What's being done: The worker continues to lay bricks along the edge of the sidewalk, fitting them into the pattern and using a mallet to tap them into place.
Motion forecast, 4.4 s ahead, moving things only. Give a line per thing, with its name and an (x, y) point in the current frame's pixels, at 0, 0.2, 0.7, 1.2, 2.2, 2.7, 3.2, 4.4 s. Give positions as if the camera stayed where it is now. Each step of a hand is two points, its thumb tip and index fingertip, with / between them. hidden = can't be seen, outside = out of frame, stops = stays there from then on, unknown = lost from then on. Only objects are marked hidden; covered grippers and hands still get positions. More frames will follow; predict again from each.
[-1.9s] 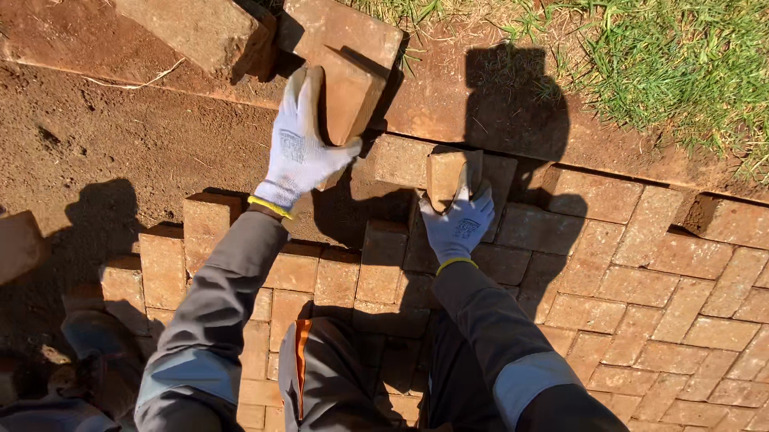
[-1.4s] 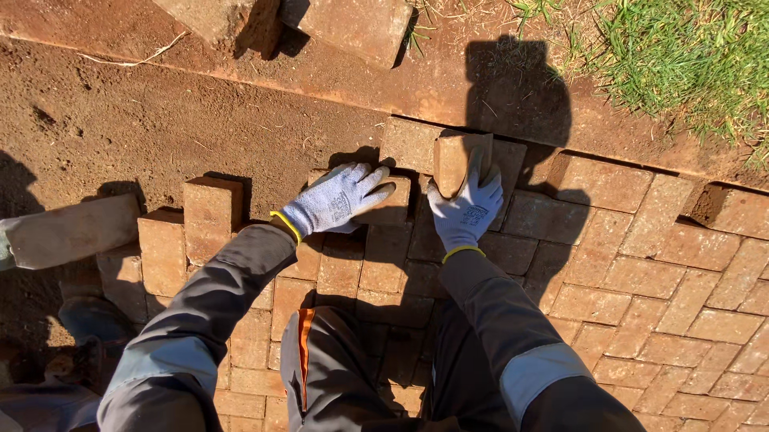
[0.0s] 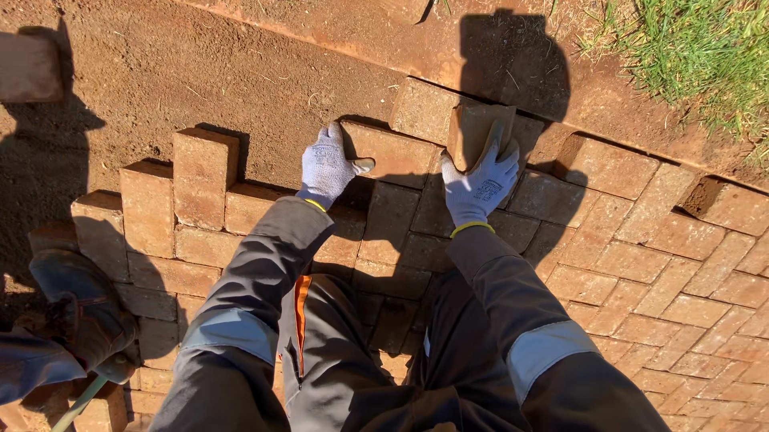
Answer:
reddish-brown paving brick: (482, 136) (480, 137) (425, 185) (422, 183) (488, 191) (486, 191) (423, 171) (461, 198)
left hand: (370, 172)/(335, 135) (366, 171)/(334, 129) (359, 173)/(335, 132) (361, 172)/(334, 130) (367, 165)/(334, 126) (363, 167)/(333, 125) (361, 169)/(334, 125) (372, 167)/(376, 129)
right hand: (437, 163)/(495, 144) (442, 163)/(495, 143) (394, 214)/(429, 196) (386, 213)/(428, 193) (445, 207)/(500, 205) (450, 205)/(505, 205) (408, 186)/(446, 168) (434, 188)/(495, 158)

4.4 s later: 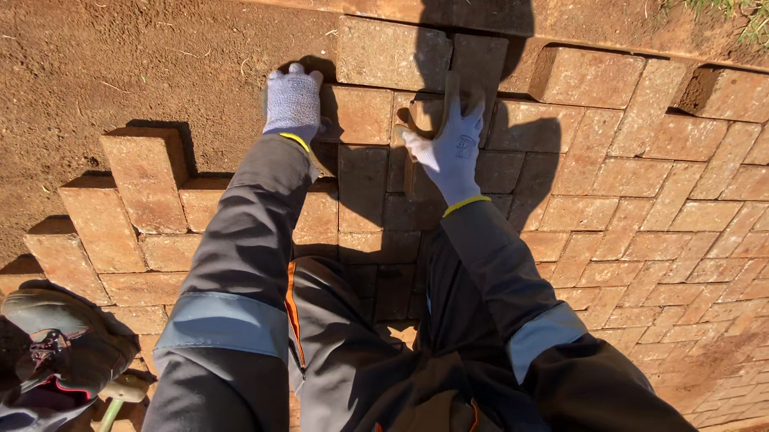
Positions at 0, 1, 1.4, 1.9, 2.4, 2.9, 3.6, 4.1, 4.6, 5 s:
reddish-brown paving brick: (428, 138) (455, 37) (422, 109) (427, 51) (456, 12) (424, 29) outside outside outside outside
reddish-brown paving brick: (346, 114) (342, 114) (348, 114) (344, 113) (343, 116) (344, 114) (329, 117) (331, 113) (334, 114) (337, 114)
left hand: (326, 127)/(321, 82) (312, 92)/(318, 86) (317, 106)/(317, 88) (313, 90)/(321, 84) (311, 90)/(318, 85) (330, 129)/(304, 69) (287, 82)/(273, 78) stops
right hand: (396, 134)/(456, 84) outside/(476, 20) (415, 91)/(447, 60) (409, 31)/(435, 1) outside/(456, 39) (399, 21)/outside outside outside outside outside

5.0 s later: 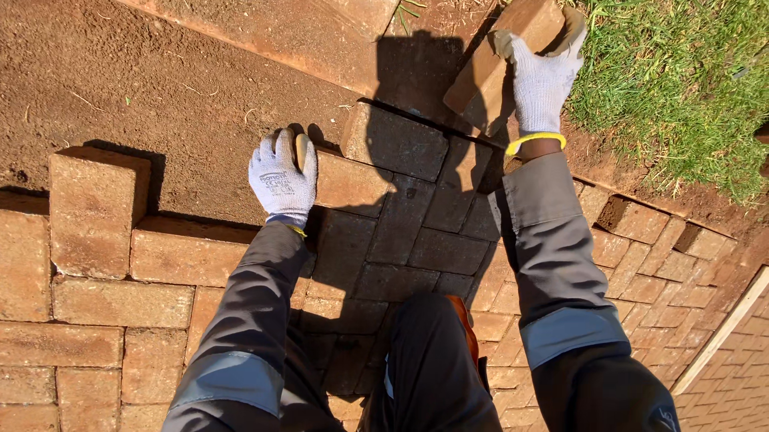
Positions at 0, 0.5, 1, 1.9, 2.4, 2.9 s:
reddish-brown paving brick: (505, 64) (503, 87) (490, 88) (501, 68) (512, 61) (530, 57)
left hand: (305, 143)/(291, 134) (307, 142)/(292, 134) (342, 158)/(287, 125) (273, 106)/(220, 77) outside outside
right hand: (502, 33)/(572, 13) (494, 72)/(554, 43) (494, 84)/(487, 73) (489, 70)/(558, 46) (493, 56)/(562, 34) (496, 56)/(566, 30)

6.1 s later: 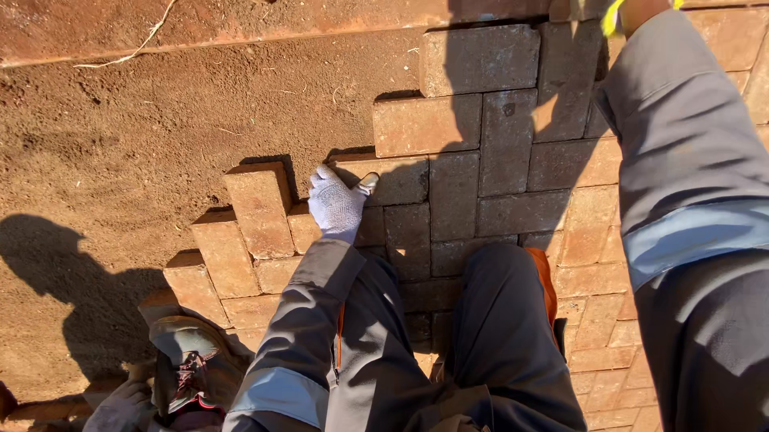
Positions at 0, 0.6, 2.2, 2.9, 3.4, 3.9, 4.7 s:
reddish-brown paving brick: hidden (415, 179) (378, 219) (447, 174) (447, 174) (454, 186) (449, 185)
reddish-brown paving brick: (379, 180) (372, 182) (357, 192) (377, 189) stops
reddish-brown paving brick: hidden hidden outside outside (271, 129) (298, 145) (302, 154)
left hand: (368, 193)/(329, 178) (363, 197)/(328, 186) (328, 196)/(326, 208) (249, 22)/outside (292, 113)/(182, 87) (319, 123)/(244, 110) (334, 135)/(281, 117)

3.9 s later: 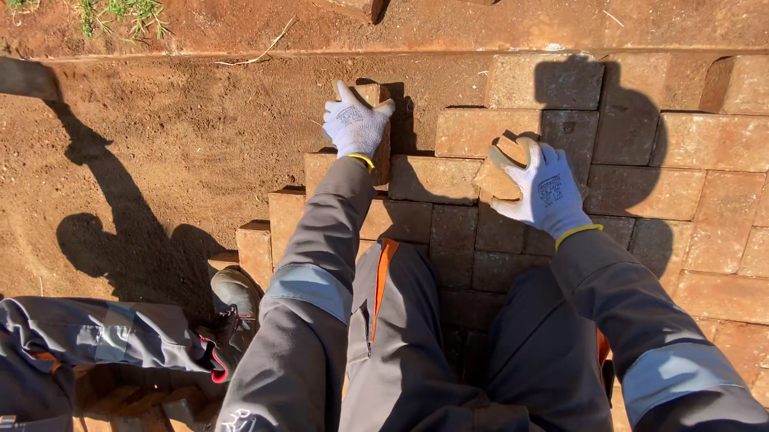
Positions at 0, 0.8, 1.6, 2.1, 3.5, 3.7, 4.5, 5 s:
reddish-brown paving brick: (507, 168) (502, 167) (517, 174) (517, 174) (468, 164) (372, 172) (365, 186) (375, 179)
reddish-brown paving brick: (371, 130) (373, 137) (373, 146) (370, 148) (367, 150) (369, 144) (373, 141) (375, 139)
left hand: (393, 103)/(336, 85) (404, 118)/(364, 95) (362, 101)/(355, 102) (353, 104)/(356, 99) (359, 136)/(353, 91) (357, 135)/(352, 90) (362, 133)/(359, 97) (365, 103)/(366, 103)
right hand: (494, 207)/(502, 165) (492, 202)/(493, 147) (373, 128)/(379, 93) (368, 124)/(372, 105) (460, 204)/(478, 144) (387, 206)/(373, 155) (378, 211)/(362, 180) (381, 211)/(365, 175)

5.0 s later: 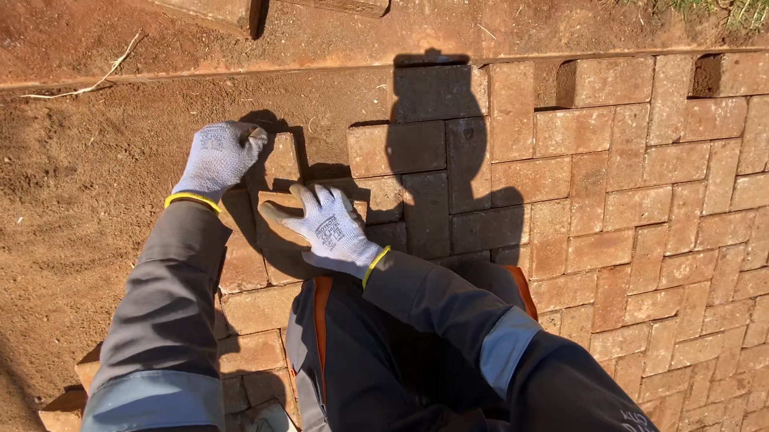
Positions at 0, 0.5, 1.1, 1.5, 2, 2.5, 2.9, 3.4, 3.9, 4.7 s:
reddish-brown paving brick: (294, 228) (313, 209) (421, 153) (497, 131) (492, 129) (494, 128) (490, 139) (343, 146) (459, 136) (294, 166)
left hand: (261, 140)/(260, 139) (259, 131)/(258, 136) (265, 133)/(259, 135) (269, 113)/(260, 131) (269, 110)/(264, 122) (263, 102)/(262, 111) (209, 166)/(198, 161) (203, 166)/(194, 169) (215, 167)/(203, 167) (193, 172)/(176, 172)
right hand: (306, 258)/(281, 225) (318, 247)/(292, 209) (405, 194)/(415, 152) (461, 152)/(509, 138) (460, 155)/(514, 143) (462, 154)/(516, 134) (470, 153)/(523, 133) (338, 183)/(380, 132) (433, 160)/(483, 126) (282, 209)/(325, 151)

